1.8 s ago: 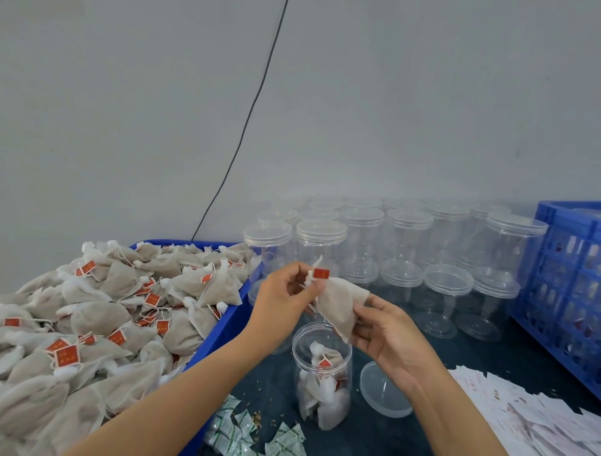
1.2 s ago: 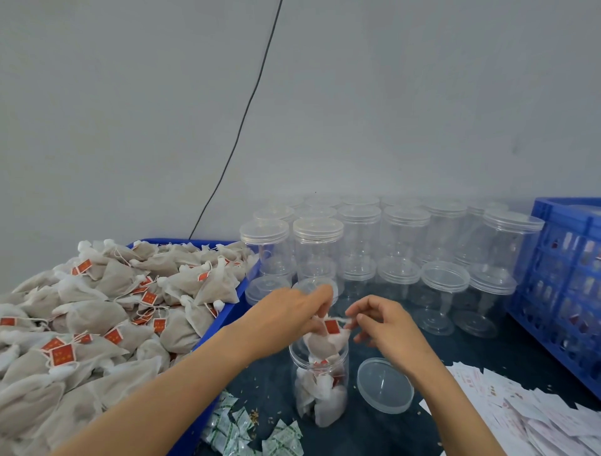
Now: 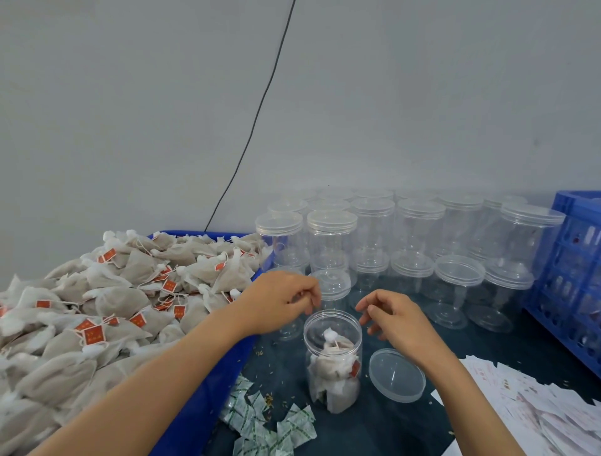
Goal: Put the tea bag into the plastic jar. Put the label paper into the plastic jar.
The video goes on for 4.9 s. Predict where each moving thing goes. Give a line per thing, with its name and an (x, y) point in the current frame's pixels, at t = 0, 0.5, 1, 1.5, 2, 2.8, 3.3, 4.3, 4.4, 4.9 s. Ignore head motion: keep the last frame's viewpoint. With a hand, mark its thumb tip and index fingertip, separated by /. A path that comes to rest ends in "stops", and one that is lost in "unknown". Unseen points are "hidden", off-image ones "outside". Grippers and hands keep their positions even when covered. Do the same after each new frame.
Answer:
clear plastic jar: (333, 362) (333, 362) (333, 362) (333, 362) (339, 362) (336, 358) (343, 356) (336, 355) (336, 356) (339, 347)
small green-and-white desiccant packet: hidden (253, 400) (293, 366) (336, 329) (337, 351) (337, 347) (346, 349) hidden hidden hidden
white label paper: (439, 397) (439, 397) (439, 397) (439, 397) (439, 397) (451, 359) (369, 303) (338, 344) (338, 343) (347, 335)
left hand: (310, 294)/(320, 305) (254, 397)/(258, 379) (284, 325)/(277, 317) (332, 316)/(345, 306) (365, 366)/(339, 292) (360, 367)/(321, 296) (362, 372)/(336, 311) (359, 370)/(341, 305) (360, 370)/(339, 305) (359, 365)/(337, 301)
right hand: (373, 307)/(358, 312) (371, 309)/(359, 315) (374, 308)/(364, 315) (403, 308)/(392, 313) (441, 358)/(433, 346) (450, 355)/(450, 348) (376, 288)/(375, 291) (356, 368)/(345, 344) (358, 384)/(346, 351) (386, 302)/(380, 299)

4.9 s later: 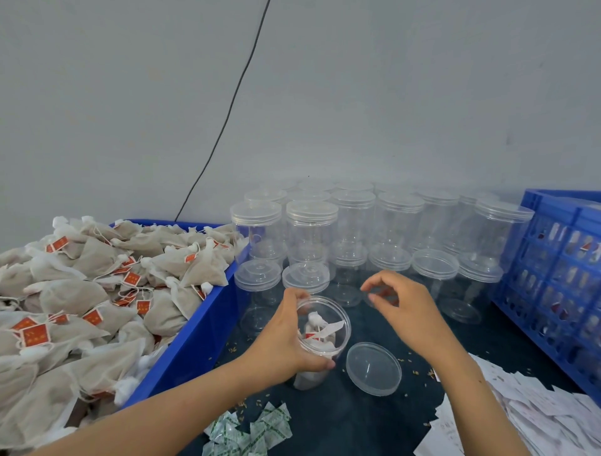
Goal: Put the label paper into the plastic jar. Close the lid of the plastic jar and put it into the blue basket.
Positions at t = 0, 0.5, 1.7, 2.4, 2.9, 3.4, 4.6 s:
clear plastic jar: (317, 343) (318, 340) (328, 347) (332, 358) (320, 348) (317, 337) (343, 332)
clear round jar lid: (374, 369) (371, 364) (343, 297) (341, 296) (329, 297) (324, 294) (375, 269)
left hand: (337, 360)/(316, 295) (329, 367)/(315, 298) (351, 362)/(327, 292) (339, 346)/(330, 280) (345, 352)/(323, 279) (344, 345)/(322, 283) (365, 361)/(342, 291)
right hand: (366, 295)/(360, 292) (371, 392)/(360, 327) (331, 313)/(331, 262) (344, 313)/(325, 283) (305, 303)/(321, 281) (315, 295)/(334, 257) (323, 286)/(362, 247)

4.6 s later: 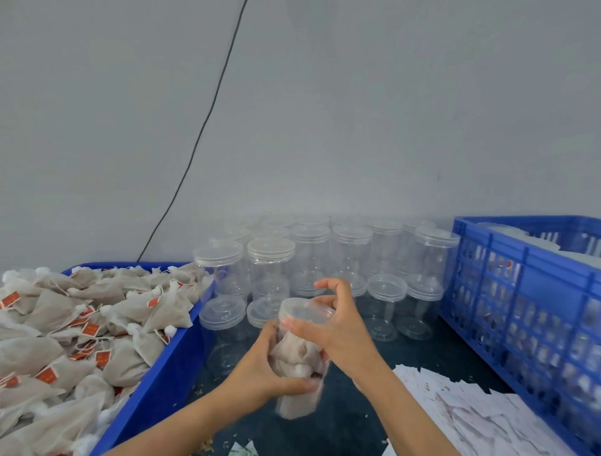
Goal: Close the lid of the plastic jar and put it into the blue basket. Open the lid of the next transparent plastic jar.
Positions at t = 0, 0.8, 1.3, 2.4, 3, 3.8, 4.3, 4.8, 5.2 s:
clear plastic jar: (300, 362) (446, 298) outside hidden hidden hidden hidden hidden hidden
clear round jar lid: (307, 310) (443, 242) outside hidden hidden hidden hidden hidden hidden
clear plastic jar: (350, 258) (350, 258) (350, 258) (350, 258) (350, 258) (350, 258) (353, 256) (378, 272) (340, 319)
clear round jar lid: (352, 233) (352, 233) (352, 233) (352, 233) (352, 233) (352, 233) (354, 234) (385, 243) (363, 287)
left hand: (320, 388)/(299, 323) (474, 314)/(427, 275) outside outside outside (353, 273)/(341, 259) (352, 257)/(335, 255) (365, 280)/(343, 251) (360, 356)/(326, 294)
right hand: (280, 321)/(313, 282) (426, 239)/(453, 216) outside outside outside (378, 270)/(376, 265) (362, 273)/(368, 254) (365, 280)/(384, 259) (333, 330)/(335, 305)

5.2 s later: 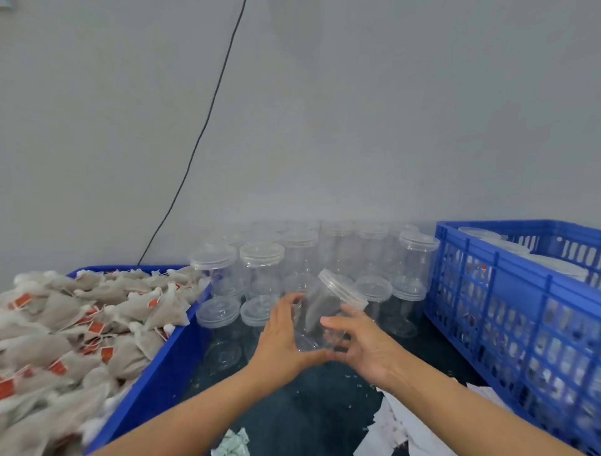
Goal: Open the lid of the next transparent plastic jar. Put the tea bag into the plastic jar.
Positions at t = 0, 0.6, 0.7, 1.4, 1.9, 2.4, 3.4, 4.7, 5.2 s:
clear plastic jar: (321, 318) (277, 370) (271, 379) (256, 376) (262, 374) (263, 376) (268, 384) (256, 378) (256, 378)
clear round jar lid: (343, 289) (294, 335) (294, 341) (282, 355) (287, 351) (289, 358) (328, 384) (305, 381) (305, 381)
left hand: (339, 350)/(310, 294) (296, 402)/(279, 344) (292, 410)/(279, 349) (275, 411)/(266, 347) (281, 410)/(269, 350) (278, 415)/(271, 349) (278, 423)/(272, 367) (147, 317)/(141, 319) (173, 319)/(177, 308)
right hand: (315, 327)/(318, 305) (284, 329)/(293, 323) (285, 333)/(293, 335) (275, 372)/(276, 325) (272, 363)/(279, 317) (279, 377)/(273, 331) (322, 406)/(344, 378) (213, 336)/(205, 326) (181, 343)/(177, 332)

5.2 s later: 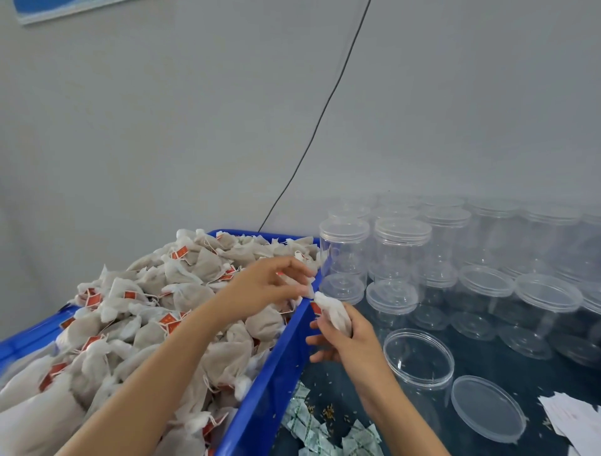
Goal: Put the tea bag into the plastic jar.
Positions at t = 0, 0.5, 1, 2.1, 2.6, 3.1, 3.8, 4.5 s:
bunch of tea bags with red tags: (332, 313) (338, 326) (338, 320) (328, 328) (333, 328) (338, 329) stops
tea bag with red tag: hidden hidden hidden (268, 284) (327, 327) hidden hidden hidden
tea bag with red tag: (266, 322) (265, 322) (307, 307) (312, 331) hidden hidden hidden hidden
left hand: (310, 291)/(313, 280) (269, 336)/(271, 307) (312, 300)/(308, 301) (264, 290)/(270, 279) (244, 272)/(261, 249) (175, 276)/(175, 265) (317, 317)/(335, 299) (193, 268)/(201, 269)
right hand: (317, 317)/(314, 305) (327, 315)/(316, 312) (323, 308)/(313, 299) (314, 325)/(309, 317) (310, 337)/(313, 317) (313, 335)/(321, 316) (315, 315)/(311, 308) (316, 324)/(325, 307)

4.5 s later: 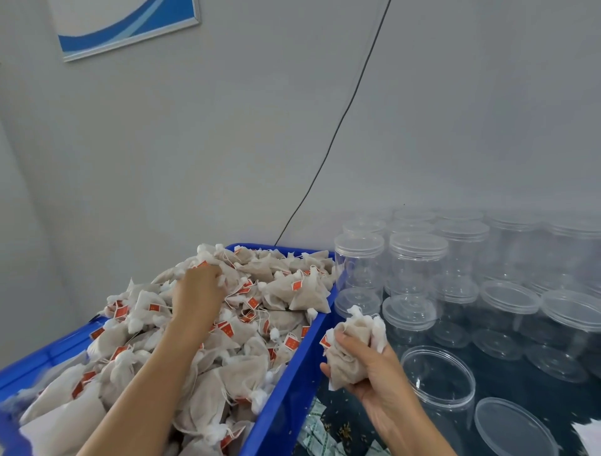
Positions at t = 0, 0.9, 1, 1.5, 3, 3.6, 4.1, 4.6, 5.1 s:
bunch of tea bags with red tags: (354, 347) (520, 350) (525, 349) (514, 336) (493, 341) (518, 333) (486, 339) (496, 343) (508, 348)
tea bag with red tag: (222, 275) (455, 329) (454, 330) (459, 446) stops
tea bag with red tag: hidden hidden hidden hidden (487, 356) (448, 362) (457, 418) stops
tea bag with red tag: hidden hidden hidden hidden hidden (499, 335) (470, 339) (442, 341) (431, 396)
left hand: (213, 282)/(220, 283) (457, 326)/(452, 317) (454, 330)/(457, 321) (442, 362)/(455, 358) (464, 343)/(454, 313) (442, 342)/(440, 336) (456, 334)/(450, 310) (430, 322)/(427, 313) (459, 370)/(446, 365)
right hand: (331, 339)/(340, 322) (488, 343)/(479, 313) (488, 338)/(488, 309) (492, 328)/(477, 310) (465, 334)/(460, 316) (504, 316)/(495, 304) (463, 329)/(448, 316) (459, 332)/(453, 335) (493, 315)/(481, 316)

